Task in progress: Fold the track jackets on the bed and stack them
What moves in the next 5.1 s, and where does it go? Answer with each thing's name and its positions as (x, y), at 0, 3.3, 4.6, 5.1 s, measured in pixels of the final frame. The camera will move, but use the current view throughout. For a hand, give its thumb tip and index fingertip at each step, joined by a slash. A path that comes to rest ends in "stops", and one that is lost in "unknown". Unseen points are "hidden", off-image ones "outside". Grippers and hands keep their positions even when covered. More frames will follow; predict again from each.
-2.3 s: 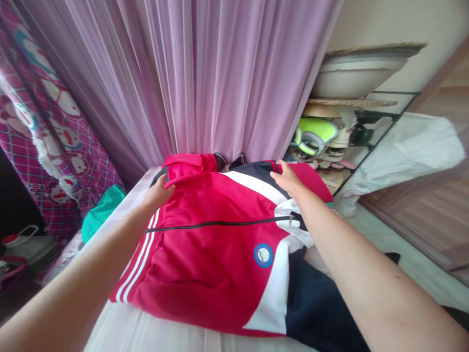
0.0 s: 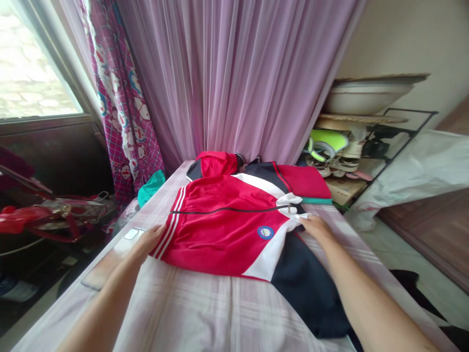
left hand: (167, 223)/(171, 230) (188, 192)/(187, 191) (183, 205)/(178, 205) (180, 222)/(174, 213)
right hand: (299, 216)/(300, 222) (290, 187)/(290, 183) (313, 226)/(318, 227) (321, 282)/(332, 291)

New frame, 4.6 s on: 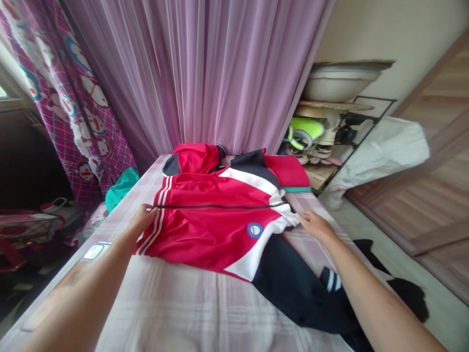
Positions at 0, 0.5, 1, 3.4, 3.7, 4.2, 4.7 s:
red, white and navy track jacket with round badge: (224, 221) (226, 223) (226, 227) (227, 231) (228, 225) stops
left hand: (159, 208)/(154, 209) (157, 228)/(148, 218) (152, 232)/(145, 223) (168, 200)/(165, 203) (161, 200)/(157, 196) (193, 233)/(196, 221) (193, 229)/(195, 220)
right hand: (295, 214)/(298, 214) (304, 272)/(314, 278) (368, 271)/(361, 279) (278, 198)/(279, 200) (280, 197)/(282, 190) (304, 236)/(311, 231) (308, 238)/(306, 230)

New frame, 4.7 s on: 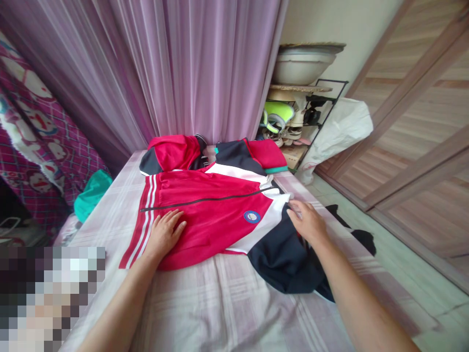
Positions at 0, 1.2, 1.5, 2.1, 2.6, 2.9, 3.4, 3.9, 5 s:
red, white and navy track jacket with round badge: (218, 213) (221, 224) (219, 223) (217, 214) (218, 215) (218, 217) (218, 220) (219, 225) (221, 226)
left hand: (183, 222)/(183, 214) (133, 262)/(144, 253) (129, 279)/(143, 269) (185, 231)/(183, 219) (175, 238)/(177, 229) (169, 250)/(173, 246) (199, 273)/(200, 260) (201, 274)/(198, 257) (183, 263)/(184, 254)
right hand: (289, 209)/(286, 203) (255, 264)/(252, 263) (251, 270)/(259, 276) (240, 219)/(238, 207) (267, 212)/(266, 203) (269, 212)/(267, 204) (267, 218)/(261, 213) (254, 270)/(257, 275) (252, 268)/(254, 277)

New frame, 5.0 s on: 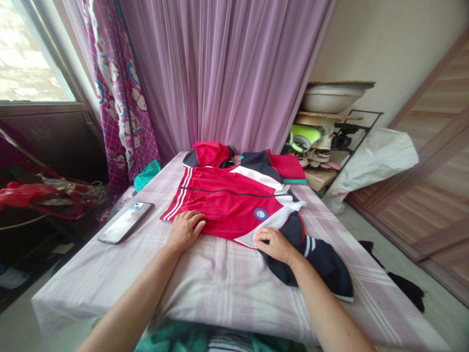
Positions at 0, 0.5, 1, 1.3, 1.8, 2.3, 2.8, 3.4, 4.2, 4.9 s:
left hand: (204, 221)/(205, 219) (190, 207)/(188, 199) (195, 199)/(187, 200) (193, 203)/(198, 202) (190, 208)/(191, 204) (191, 208)/(192, 204) (192, 208)/(192, 204) (191, 208)/(192, 205) (206, 229)/(207, 230) (208, 232)/(207, 233)
right hand: (255, 242)/(255, 248) (254, 236)/(255, 246) (254, 236)/(256, 247) (254, 236)/(256, 246) (272, 220)/(268, 221) (305, 231)/(304, 223) (272, 212)/(276, 206) (266, 208)/(268, 196) (241, 241)/(240, 245) (240, 243)/(242, 250)

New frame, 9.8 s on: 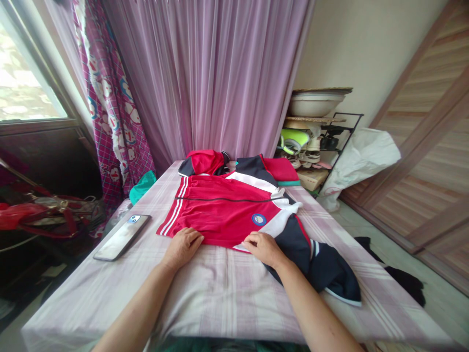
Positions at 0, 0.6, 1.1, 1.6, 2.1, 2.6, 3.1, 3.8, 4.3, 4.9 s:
right hand: (244, 241)/(243, 247) (244, 242)/(244, 248) (244, 242)/(244, 249) (244, 242)/(244, 249) (244, 242)/(245, 249) (244, 242)/(246, 250) (244, 242)/(246, 250) (243, 242)/(245, 249) (244, 242)/(247, 250) (289, 205)/(293, 209)

